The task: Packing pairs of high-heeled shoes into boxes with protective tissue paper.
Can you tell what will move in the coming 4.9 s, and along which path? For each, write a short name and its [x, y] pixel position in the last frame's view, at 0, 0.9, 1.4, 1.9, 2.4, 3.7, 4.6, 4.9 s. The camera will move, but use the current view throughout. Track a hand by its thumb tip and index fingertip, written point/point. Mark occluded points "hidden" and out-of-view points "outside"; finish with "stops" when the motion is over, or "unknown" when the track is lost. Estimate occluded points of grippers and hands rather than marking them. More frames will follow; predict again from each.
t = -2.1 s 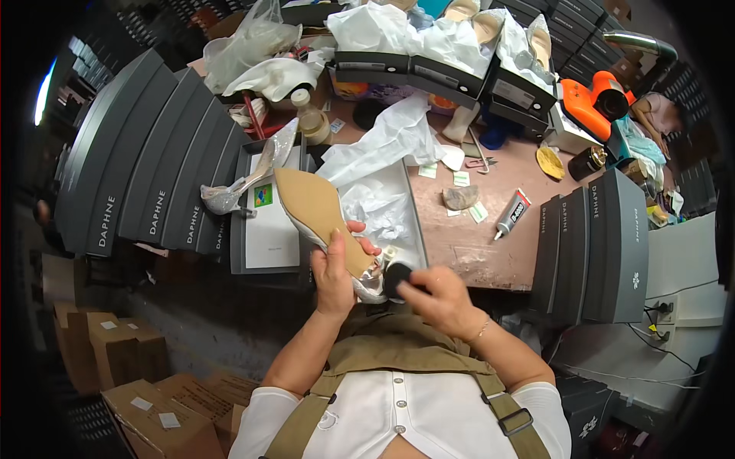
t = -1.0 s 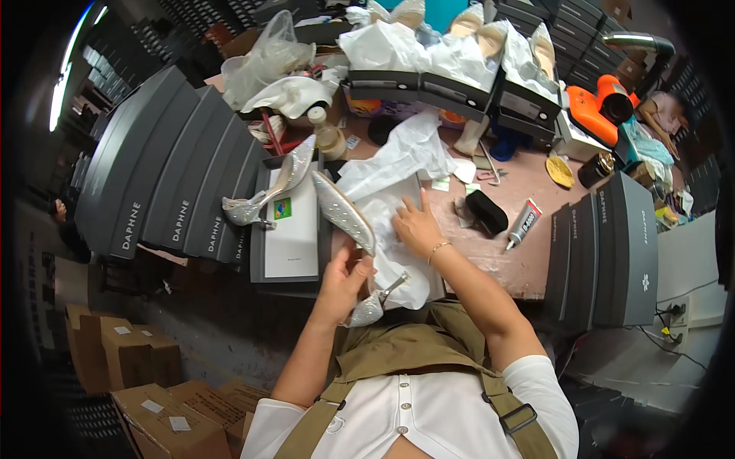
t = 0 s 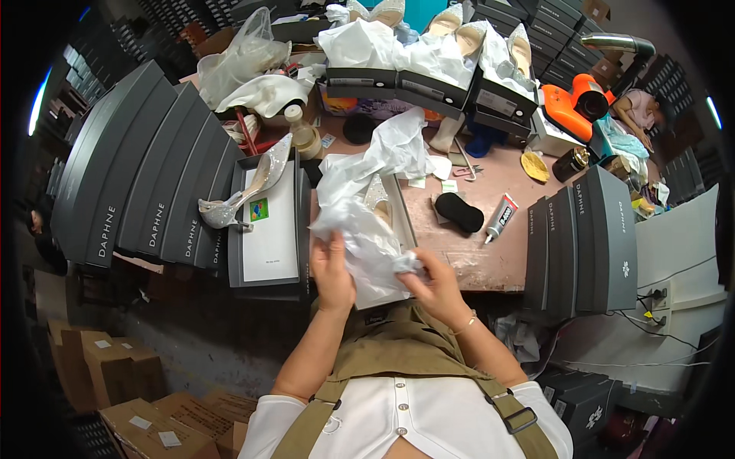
thin translucent tissue strip: [365, 247] [375, 255] [322, 234] [349, 226] [356, 257] [392, 274] [394, 273] [365, 274]
thin translucent tissue strip: hidden [409, 233] [533, 140] [467, 163] stops
left hand: [332, 231]/[334, 216] [331, 253]/[340, 244] [283, 232]/[291, 220] [329, 230]/[334, 214] [290, 207]/[290, 200] [323, 290]/[330, 272] [288, 239]/[296, 240] [281, 239]/[284, 230]
right hand: [398, 278]/[405, 257] [424, 234]/[418, 236] [531, 155]/[530, 160] [379, 257]/[372, 239] [454, 288]/[455, 284] [427, 263]/[432, 251] [491, 266]/[501, 252] [406, 272]/[407, 270]

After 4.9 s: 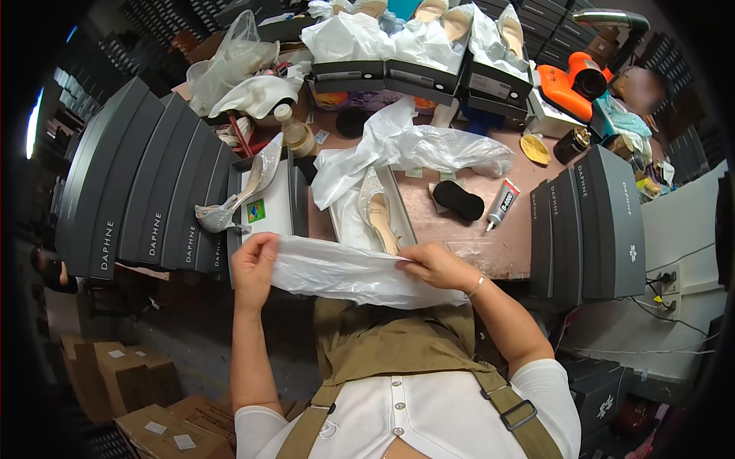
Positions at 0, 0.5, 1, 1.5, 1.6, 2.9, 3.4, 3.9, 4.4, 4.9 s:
silver glitter high-heeled shoe: [377, 215] [376, 221] [373, 329] [391, 331] [390, 329] [376, 334] [377, 333] [370, 321] [386, 313] [392, 315]
thin translucent tissue strip: [356, 273] [435, 208] [364, 252] [370, 266] [373, 265] [376, 291] [413, 292] [393, 292] [371, 258] [383, 266]
left hand: [273, 243]/[277, 234] [389, 233]/[390, 232] [354, 285]/[397, 287] [386, 297]/[395, 274] [390, 305]/[402, 284] [387, 304]/[390, 281] [385, 305]/[390, 279] [373, 302]/[373, 274] [375, 280]/[356, 250] [380, 271]/[369, 240]
right hand: [402, 267]/[404, 264] [461, 233]/[454, 215] [412, 286]/[390, 263] [430, 282]/[422, 273] [430, 282]/[421, 273] [403, 302]/[377, 279] [402, 331]/[404, 323] [427, 271]/[428, 263] [364, 269]/[371, 265] [408, 304]/[400, 275]

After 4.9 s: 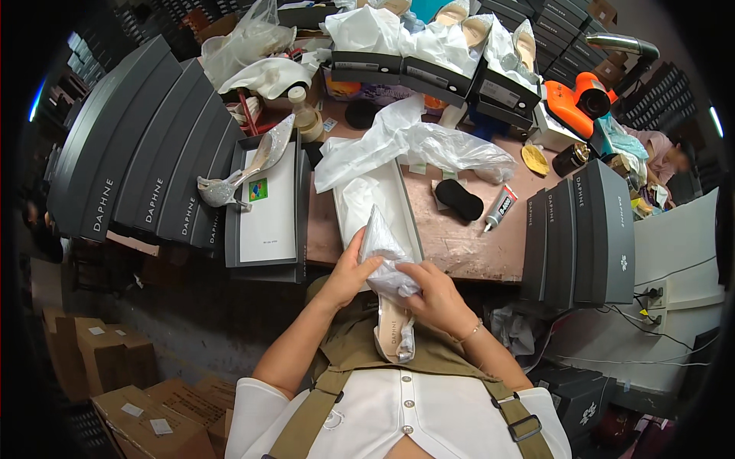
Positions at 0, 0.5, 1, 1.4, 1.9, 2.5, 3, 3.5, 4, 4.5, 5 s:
silver glitter high-heeled shoe: [390, 304] [388, 300] [388, 295] [391, 291] [400, 287] [400, 281] [383, 213] stops
thin translucent tissue strip: [385, 255] [373, 243] [369, 240] [381, 233] [393, 237] [392, 232] [386, 186] stops
thin translucent tissue strip: [465, 151] [465, 151] [465, 151] [465, 151] [465, 151] [465, 151] [465, 151] [429, 167] [388, 249] [392, 261] [381, 255]
left hand: [381, 259]/[373, 228] [371, 254]/[361, 223] [370, 256]/[365, 228] [382, 258]/[369, 222] [387, 262]/[377, 227] [391, 249]/[387, 218] [357, 221]/[336, 192] [403, 213]/[415, 175] [324, 252]/[321, 252] [314, 269]/[311, 260] [292, 259]/[284, 257]
right hand: [407, 294]/[403, 264] [397, 269]/[397, 245] [390, 278]/[381, 261] [394, 257]/[398, 232] [412, 264]/[408, 231] [419, 264]/[410, 231] [432, 169]/[451, 132] [476, 192]/[472, 180] [469, 237]/[470, 220] [471, 218]/[471, 223] [470, 230]/[469, 221]

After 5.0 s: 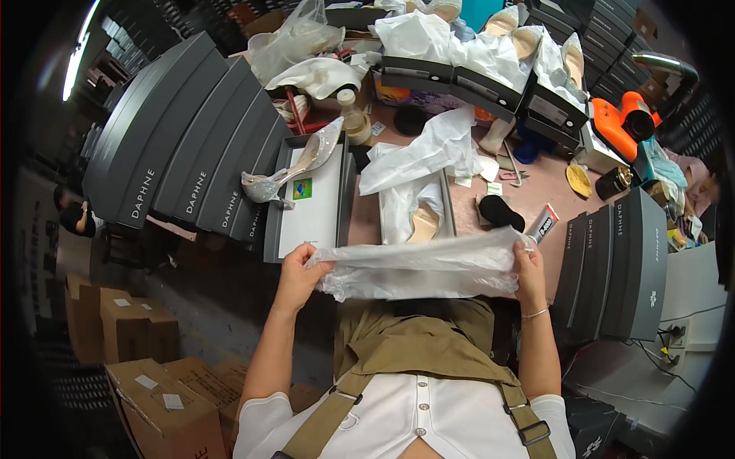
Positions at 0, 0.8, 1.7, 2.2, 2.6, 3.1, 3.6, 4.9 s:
silver glitter high-heeled shoe: [296, 168] [296, 168] [296, 168] [296, 168] [296, 168] [296, 168] [296, 168] [392, 345]
thin translucent tissue strip: [419, 266] [425, 276] [413, 279] [427, 287] [414, 277] [419, 272] [395, 267] [421, 216]
left hand: [331, 261]/[323, 258] [330, 261]/[331, 264] [333, 245]/[336, 239] [371, 277]/[371, 257] [349, 266]/[355, 246] [319, 240]/[323, 230] [331, 248]/[338, 227] [381, 317]/[404, 322]
right hand: [509, 248]/[509, 239] [525, 270]/[520, 273] [445, 277]/[451, 274] [446, 283]/[451, 274] [465, 293]/[467, 283] [523, 294]/[528, 284] [433, 265]/[434, 258] [457, 267]/[450, 250]

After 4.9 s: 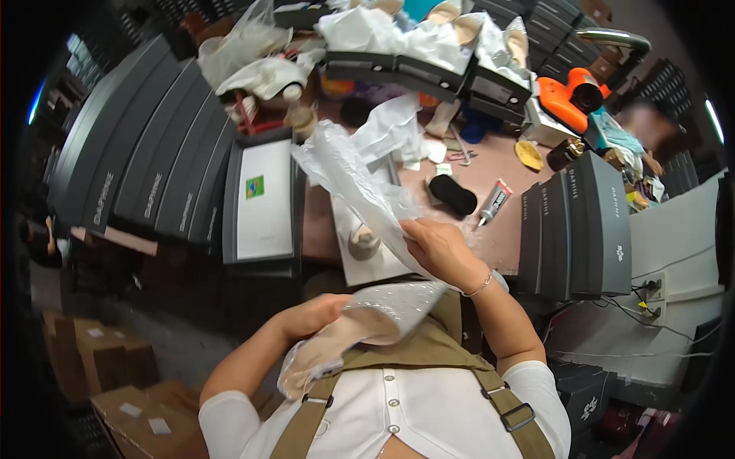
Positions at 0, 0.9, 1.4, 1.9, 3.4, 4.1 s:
silver glitter high-heeled shoe: [358, 329] [393, 341] [393, 332] [383, 325] [340, 329] [355, 312]
thin translucent tissue strip: [370, 197] [353, 256] [358, 257] [380, 249] [368, 273] [382, 282]
left hand: [342, 301]/[367, 306] [370, 284]/[368, 259] [378, 284]/[375, 263] [379, 309]/[389, 290] [372, 284]/[375, 249] [371, 281]/[374, 249]
right hand: [411, 243]/[403, 228] [409, 298]/[393, 282] [424, 287]/[420, 278] [432, 289]/[429, 274] [401, 287]/[378, 277] [416, 297]/[409, 254]

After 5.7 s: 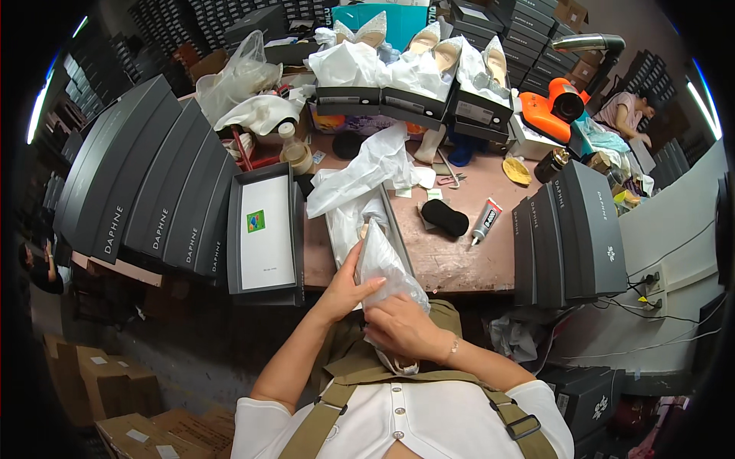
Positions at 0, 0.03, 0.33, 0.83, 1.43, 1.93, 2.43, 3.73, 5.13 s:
silver glitter high-heeled shoe: [385, 293] [385, 291] [387, 309] [383, 306] [385, 308] [385, 303] [381, 303] [480, 227] hidden
thin translucent tissue strip: [385, 266] [384, 266] [384, 272] [374, 263] [372, 262] [374, 257] [370, 259] [475, 198] hidden
large white tissue sheet: [364, 169] [364, 169] [364, 169] [364, 169] [364, 169] [364, 169] [364, 169] [358, 169] [374, 231]
left hand: [377, 278]/[367, 244] [381, 278]/[366, 241] [381, 284]/[364, 245] [372, 290]/[357, 249] [378, 296]/[352, 249] [374, 275]/[358, 247] [372, 282]/[357, 255] [365, 145]/[354, 145] [381, 290]/[387, 280]
right hand: [373, 328]/[373, 312] [376, 334]/[372, 314] [398, 317]/[392, 299] [384, 291]/[386, 262] [389, 275]/[385, 252] [400, 290]/[398, 251] [396, 291]/[395, 252] [505, 260]/[465, 248] [377, 271]/[373, 243]

